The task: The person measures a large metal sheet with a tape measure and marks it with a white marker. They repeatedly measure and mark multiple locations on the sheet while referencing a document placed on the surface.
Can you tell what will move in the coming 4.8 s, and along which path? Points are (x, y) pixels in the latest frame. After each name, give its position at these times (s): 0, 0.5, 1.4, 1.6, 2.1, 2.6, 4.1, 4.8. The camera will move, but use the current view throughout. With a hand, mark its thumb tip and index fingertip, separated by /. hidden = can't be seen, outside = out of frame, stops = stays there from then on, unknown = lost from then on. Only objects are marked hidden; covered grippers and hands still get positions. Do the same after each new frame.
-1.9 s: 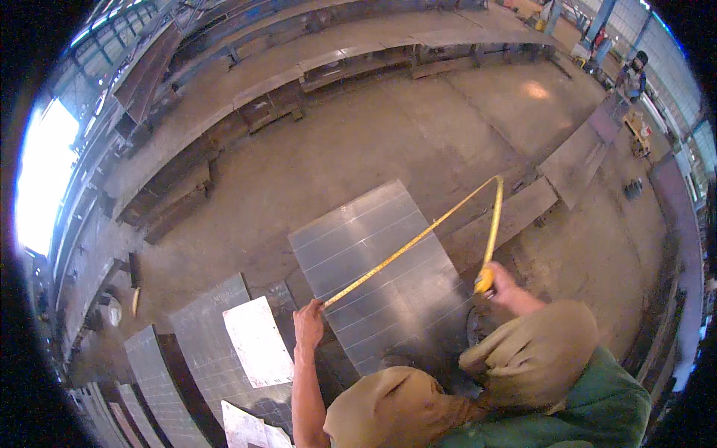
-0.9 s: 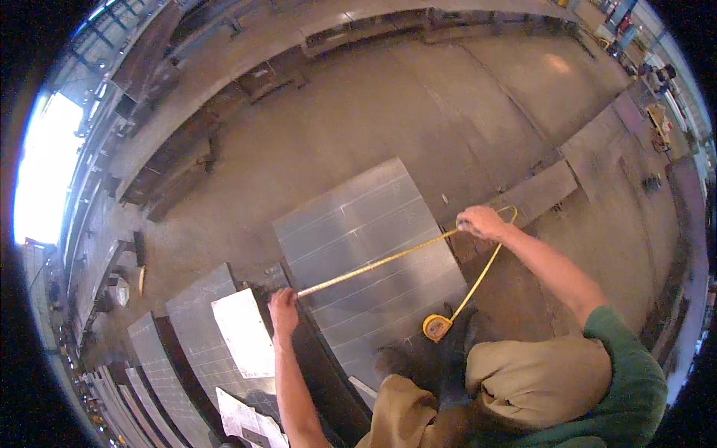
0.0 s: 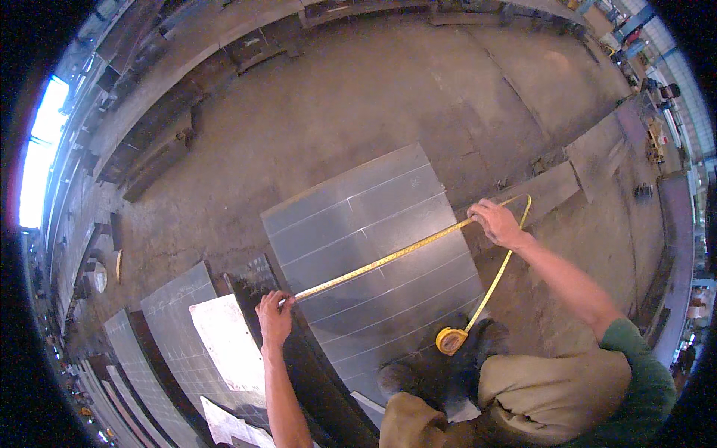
right hand: (475, 219)/(471, 215) (478, 218)/(473, 215) (475, 219)/(471, 214) (471, 221)/(467, 216) (467, 224)/(463, 218) (469, 223)/(462, 218) (465, 223)/(462, 216) (547, 257)/(548, 244)

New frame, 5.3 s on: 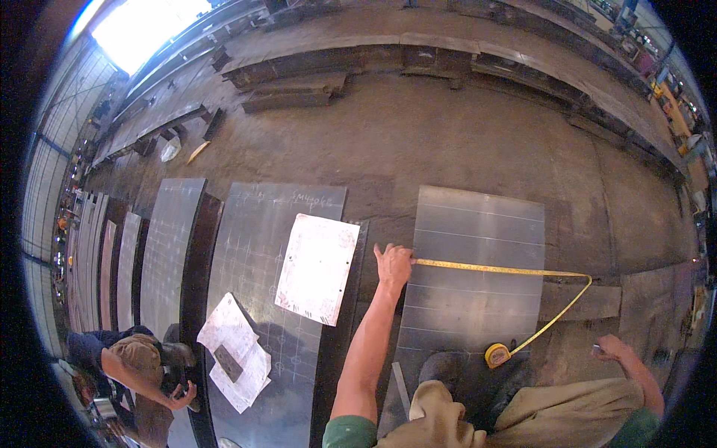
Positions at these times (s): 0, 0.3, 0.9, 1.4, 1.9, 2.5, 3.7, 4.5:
white marker: (596, 347) (595, 344) (544, 302) (515, 307) (502, 307) (477, 324) (498, 311) (558, 276)
right hand: (597, 357)/(602, 350) (598, 347)/(601, 337) (542, 306)/(540, 294) (519, 313)/(513, 298) (499, 314)/(500, 310) (471, 332)/(476, 327) (493, 315)/(495, 313) (558, 278)/(560, 267)

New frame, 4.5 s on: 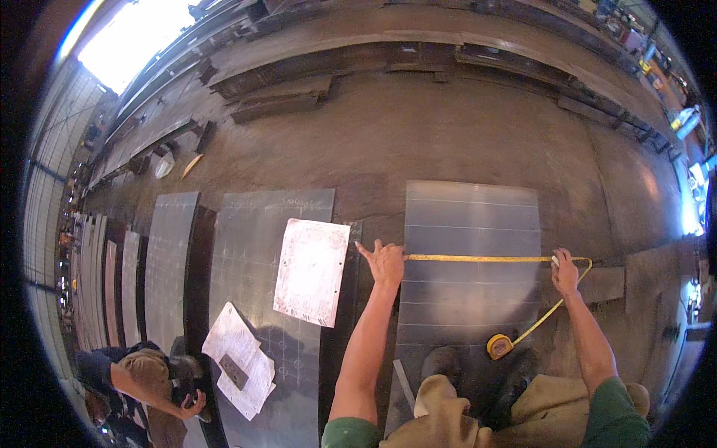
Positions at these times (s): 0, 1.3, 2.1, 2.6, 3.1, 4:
white marker: (555, 261) (501, 267) (496, 264) hidden hidden (532, 268)
right hand: (555, 263)/(556, 252) (501, 271)/(502, 267) (496, 268)/(497, 267) (496, 267)/(497, 271) (503, 302)/(503, 297) (530, 269)/(534, 263)

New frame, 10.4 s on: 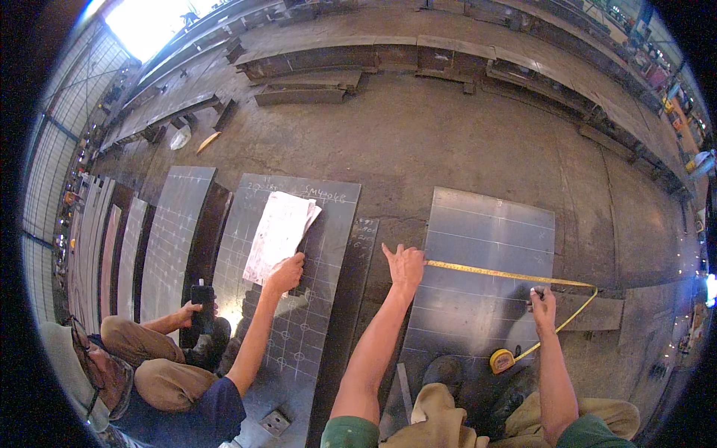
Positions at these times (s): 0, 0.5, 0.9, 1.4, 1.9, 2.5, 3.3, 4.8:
left hand: (422, 261)/(419, 259) (422, 261)/(417, 260) (422, 262)/(417, 260) (418, 261)/(415, 261) (419, 261)/(417, 262) (419, 261)/(420, 263) (419, 265)/(419, 267) (409, 265)/(402, 260)
right hand: (532, 291)/(533, 292) (542, 295)/(543, 295) (539, 297)/(540, 298) (538, 299)/(540, 298) (534, 295)/(534, 295) (536, 285)/(538, 284) (568, 288)/(570, 289) (546, 286)/(546, 280)

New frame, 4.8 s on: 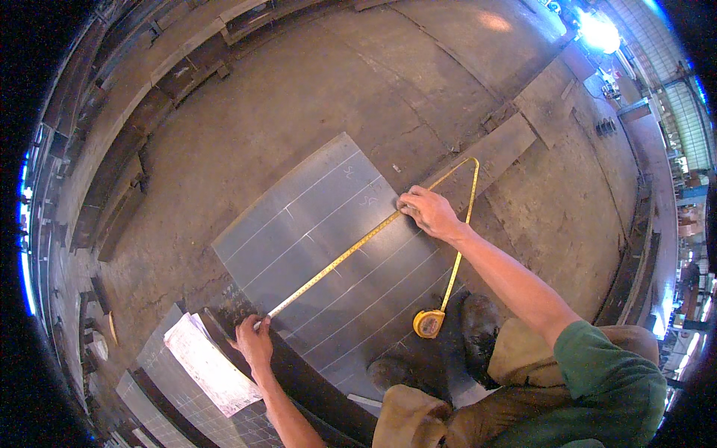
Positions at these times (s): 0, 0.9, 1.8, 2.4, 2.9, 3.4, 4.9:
white marker: hidden hidden (393, 228) (379, 235) stops
right hand: (405, 211)/(402, 205) (402, 211)/(400, 207) (397, 234)/(394, 223) (383, 239)/(383, 235) stops

